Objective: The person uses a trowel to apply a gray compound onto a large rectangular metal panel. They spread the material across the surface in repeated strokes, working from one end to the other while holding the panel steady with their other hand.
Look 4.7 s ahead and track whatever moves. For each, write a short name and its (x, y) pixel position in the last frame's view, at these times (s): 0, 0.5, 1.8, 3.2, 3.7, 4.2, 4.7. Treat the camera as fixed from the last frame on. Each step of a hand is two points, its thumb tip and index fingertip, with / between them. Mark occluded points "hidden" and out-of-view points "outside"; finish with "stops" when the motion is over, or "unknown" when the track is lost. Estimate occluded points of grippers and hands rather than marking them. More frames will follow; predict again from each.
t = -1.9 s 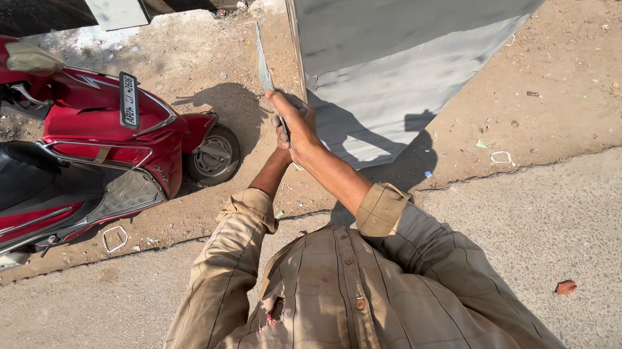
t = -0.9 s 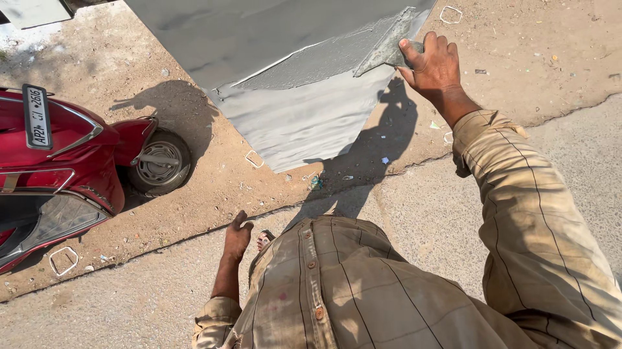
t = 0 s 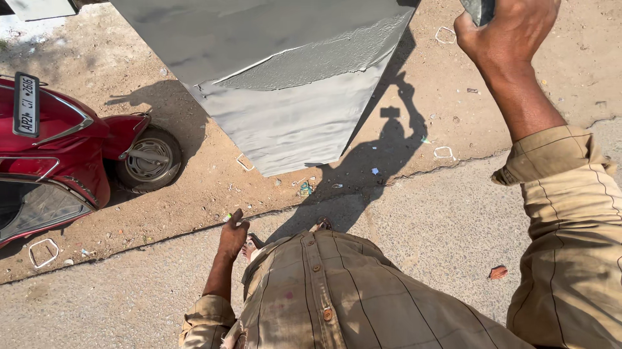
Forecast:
metal putty trowel: (478, 10) (366, 102) (292, 115) (201, 140) (299, 105) (372, 84) (380, 121)
left hand: (249, 219)/(241, 206) (225, 238)/(217, 226) (149, 141)/(141, 121) (120, 63)/(136, 60) (135, 70)/(139, 43) (154, 79)/(146, 41) (155, 79)/(147, 40)
right hand: (463, 27)/outside (354, 122)/(377, 94) (272, 122)/(283, 121) (187, 157)/(210, 141) (300, 126)/(301, 100) (383, 96)/(387, 77) (361, 125)/(392, 119)

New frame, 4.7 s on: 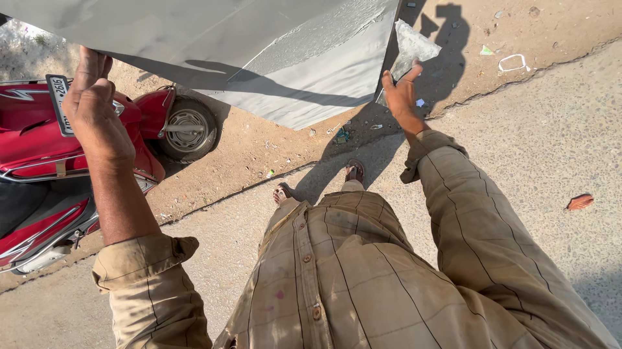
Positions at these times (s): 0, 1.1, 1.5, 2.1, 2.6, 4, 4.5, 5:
metal putty trowel: (408, 52) (207, 117) (324, 91) (366, 77) (213, 112) (376, 25) (213, 83) outside
left hand: (107, 86)/(86, 38) (88, 101)/(103, 83) (79, 105)/(80, 50) (80, 100)/(82, 47) (83, 106)/(89, 54) (93, 102)/(91, 47) (98, 103)/(95, 50) (198, 212)/(207, 204)
right hand: (383, 64)/(424, 46) (181, 131)/(212, 119) (318, 88)/(315, 89) (370, 46)/(367, 58) (204, 134)/(212, 122) (375, 12)/(375, 11) (212, 116)/(235, 83) (390, 42)/outside

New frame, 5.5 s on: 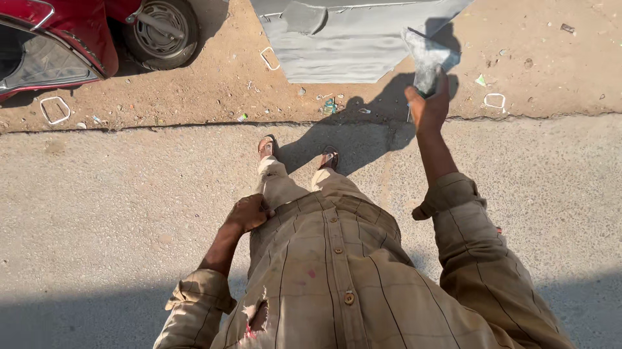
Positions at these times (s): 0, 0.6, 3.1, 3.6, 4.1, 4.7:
metal putty trowel: (429, 58) (370, 171) hidden hidden (391, 110) (324, 32)
left hand: (274, 212)/(264, 207) (280, 228)/(267, 232) unknown
right hand: (405, 85)/(435, 60) (360, 181)/(359, 173) unknown

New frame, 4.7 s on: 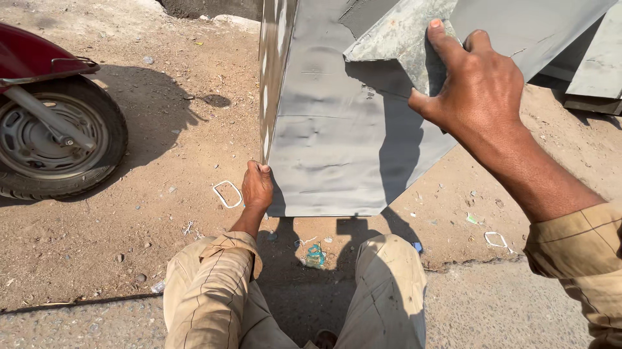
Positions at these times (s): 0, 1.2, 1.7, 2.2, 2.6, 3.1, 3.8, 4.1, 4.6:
metal putty trowel: (408, 41) (455, 35) (530, 49) (591, 59) (519, 103) outside (409, 26) (492, 35) (566, 45)
left hand: (269, 154)/(261, 161) (273, 158)/(264, 161) (278, 158)/(266, 163) (271, 161)/(264, 168) (262, 168)/(257, 179) (251, 169)/(246, 182) (254, 172)/(249, 183) (255, 172)/(249, 180) (256, 174)/(246, 185)
right hand: (410, 92)/(432, 21) (488, 70)/(498, 22) unknown

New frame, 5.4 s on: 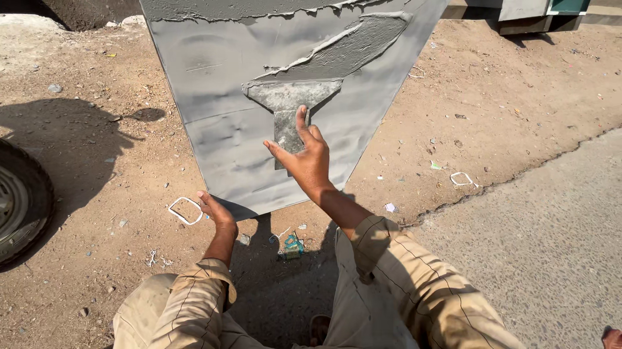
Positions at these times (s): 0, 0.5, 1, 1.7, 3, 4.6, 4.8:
metal putty trowel: (291, 107) outside outside (335, 60) (187, 69) (466, 65) (394, 95)
left hand: (192, 183)/(194, 191) (190, 178)/(196, 185) (186, 179)/(187, 195) (195, 186)/(201, 190) (191, 184)/(180, 194) (198, 184)/(190, 189) (198, 184)/(189, 191)
right hand: (269, 146)/(303, 103) outside outside (320, 90)/(347, 66) (243, 96)/(179, 37) (446, 97)/(479, 58) (381, 128)/(407, 97)

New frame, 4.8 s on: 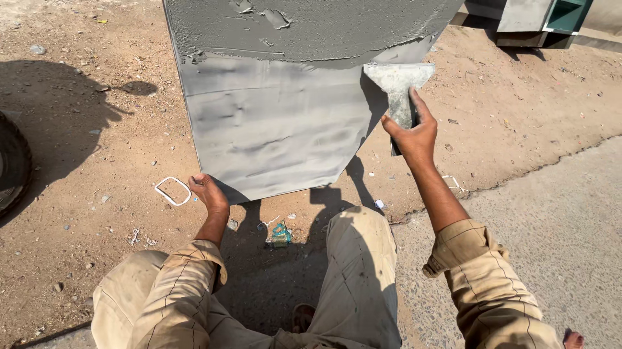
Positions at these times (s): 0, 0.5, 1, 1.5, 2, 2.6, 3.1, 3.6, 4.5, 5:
metal putty trowel: (399, 89) outside (212, 30) (400, 26) (458, 40) (390, 73) (390, 124) (345, 120) (179, 140) (372, 137)
left hand: (193, 162)/(182, 170) (189, 161)/(175, 170) (192, 163)/(179, 170) (196, 160)/(185, 165) (198, 164)/(191, 166) (197, 166)/(187, 176) (197, 167)/(188, 174) (195, 163)/(203, 166) (193, 170)/(200, 169) (196, 166)/(193, 171)
right hand: (383, 121)/(411, 92) (342, 42)/outside (259, 67)/(252, 2) (420, 69)/outside (462, 78)/(482, 27) (382, 107)/(416, 66) (375, 133)/(396, 125) (348, 89)/(357, 89) (149, 164)/(199, 150) (385, 125)/(364, 137)

